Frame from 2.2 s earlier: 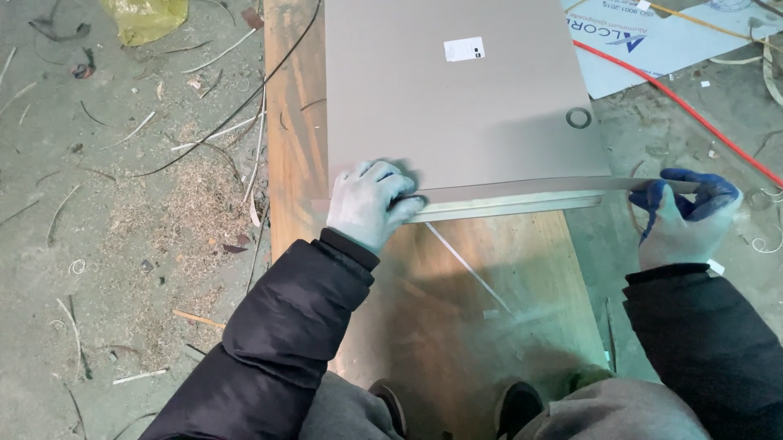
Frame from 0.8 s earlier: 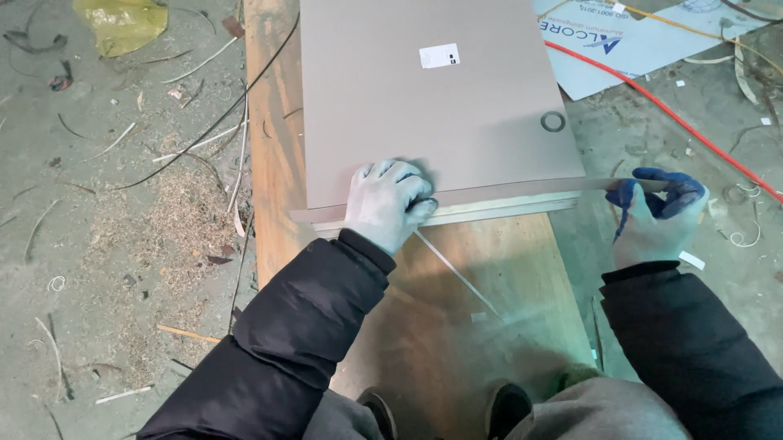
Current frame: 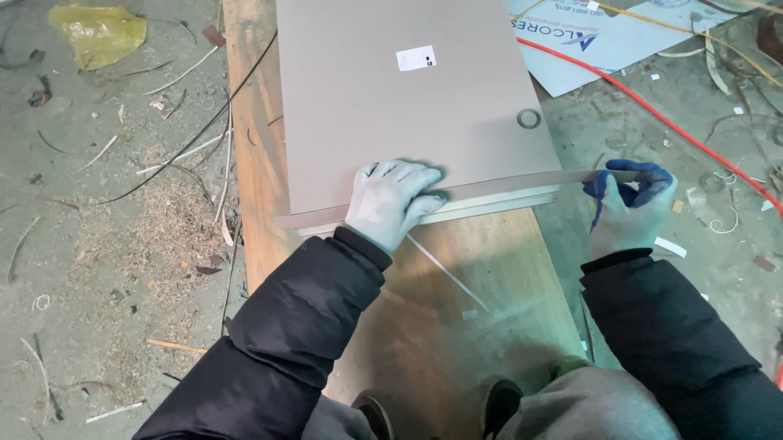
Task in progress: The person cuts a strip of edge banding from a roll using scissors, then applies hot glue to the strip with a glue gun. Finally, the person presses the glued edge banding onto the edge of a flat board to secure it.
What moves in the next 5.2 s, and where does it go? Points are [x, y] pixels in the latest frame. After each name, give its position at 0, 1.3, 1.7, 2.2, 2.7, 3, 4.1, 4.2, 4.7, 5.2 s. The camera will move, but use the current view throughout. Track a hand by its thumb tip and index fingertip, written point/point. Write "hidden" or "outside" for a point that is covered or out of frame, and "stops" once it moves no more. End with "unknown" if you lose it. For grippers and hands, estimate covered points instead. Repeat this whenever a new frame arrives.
gray-brown edge banding strip: [460, 192] [460, 189] [462, 189] [462, 186] [458, 187] [464, 186] [540, 172] [539, 172] [559, 169] [564, 169]
left hand: [441, 194]/[439, 180] [446, 192]/[446, 172] [452, 193]/[442, 177] [472, 199]/[476, 157] [469, 201]/[475, 163] [473, 207]/[476, 158] [507, 194]/[556, 151] [506, 195]/[555, 151] [544, 197]/[560, 154] [544, 181]/[556, 156]
right hand: [607, 171]/[630, 170] [608, 171]/[631, 167] [608, 171]/[631, 167] [605, 167]/[637, 164] [598, 164]/[632, 162] stops

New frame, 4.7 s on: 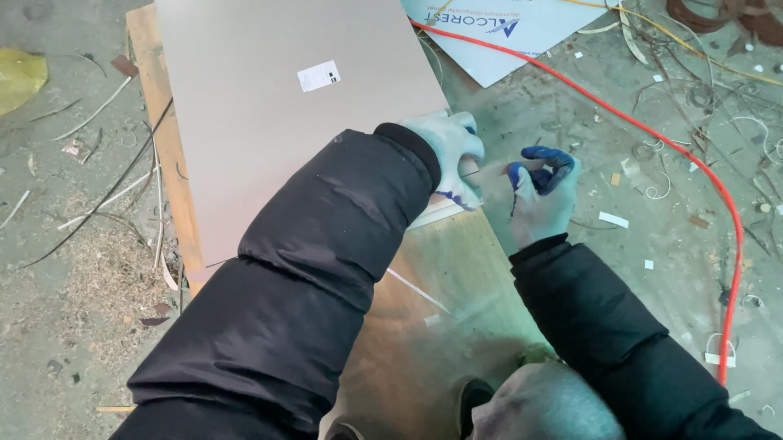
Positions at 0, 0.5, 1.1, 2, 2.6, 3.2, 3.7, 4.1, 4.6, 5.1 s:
gray-brown edge banding strip: [477, 177] [484, 176] [477, 176] [466, 172] [465, 178] [422, 197] [436, 187] [436, 186] [351, 222] [360, 218]
left hand: [467, 208]/[478, 161] [468, 190]/[476, 162] [459, 188]/[476, 160] [468, 184]/[482, 127] [476, 169]/[476, 160] [413, 210]/[406, 167] [428, 189]/[410, 154] [436, 195]/[424, 159] [443, 189]/[422, 167] [433, 188]/[438, 166]
right hand: [513, 163]/[539, 159] [515, 161]/[541, 158] [521, 160]/[545, 155] [512, 119]/[504, 133] [548, 123]/[545, 132] [470, 185]/[471, 150] [444, 193]/[450, 167] [444, 194]/[450, 169] [508, 151]/[507, 122] [510, 170]/[493, 171]

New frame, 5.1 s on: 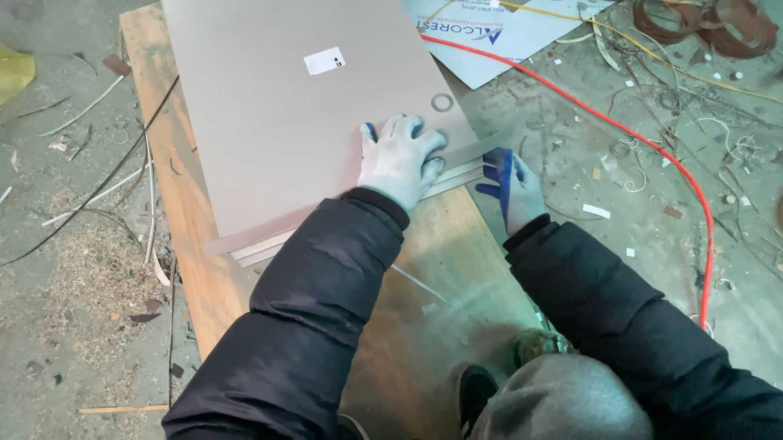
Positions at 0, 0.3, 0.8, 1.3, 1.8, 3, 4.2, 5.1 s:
gray-brown edge banding strip: [365, 196] [365, 196] [360, 194] [360, 195] [356, 195] [374, 188] [351, 200] [342, 201]
left hand: [435, 166]/[439, 145] [437, 167]/[440, 148] [456, 159]/[457, 135] [459, 160]/[463, 134] [463, 159]/[461, 135] [422, 175]/[421, 147] [235, 245]/[219, 228] [229, 243]/[204, 225]
right hand: [506, 147]/[489, 152] [517, 147]/[487, 156] [495, 161]/[489, 157] [480, 176]/[473, 166] [479, 179]/[476, 160] [487, 174]/[482, 159] [290, 220]/[274, 185] [289, 218]/[273, 187]

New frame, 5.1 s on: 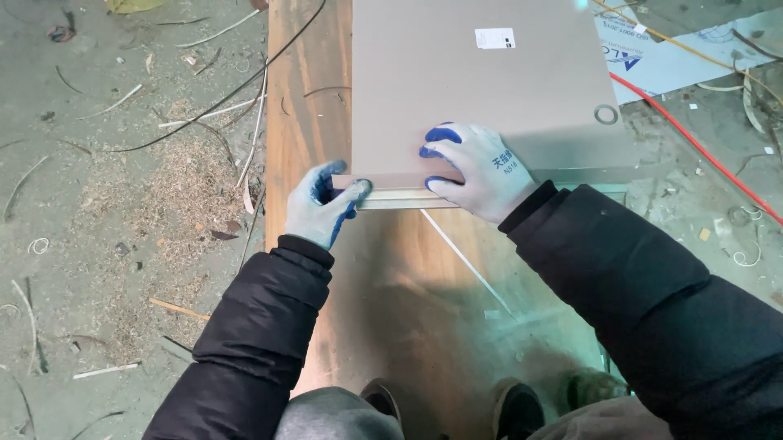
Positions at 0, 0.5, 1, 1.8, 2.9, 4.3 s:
left hand: [364, 186]/[340, 164] [396, 184]/[374, 148] [391, 181]/[369, 147] [336, 169]/[324, 145] [319, 160]/[291, 134] [382, 149]/[378, 102]
right hand: [426, 180]/[421, 145] [422, 184]/[422, 149] [405, 184]/[415, 149] [433, 179]/[426, 140] [393, 181]/[395, 136] [359, 201]/[375, 199]

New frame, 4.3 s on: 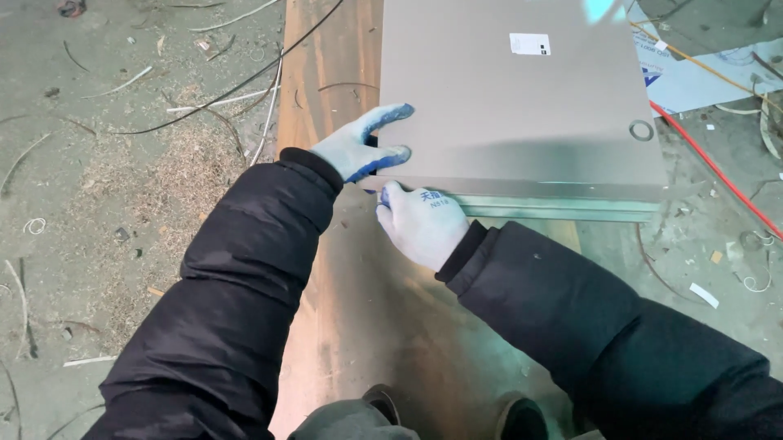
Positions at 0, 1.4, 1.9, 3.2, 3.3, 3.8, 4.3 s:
left hand: [409, 153]/[408, 104] [404, 158]/[406, 108] [403, 165]/[406, 114] [393, 162]/[396, 114] [395, 163]/[399, 114] [389, 161]/[393, 115] [395, 153]/[403, 115]
right hand: [381, 204]/[398, 203] [386, 209]/[401, 212] [415, 206]/[432, 209] [482, 216]/[498, 215] [483, 213]/[498, 216] [499, 210]/[517, 215] [550, 215]/[565, 222]

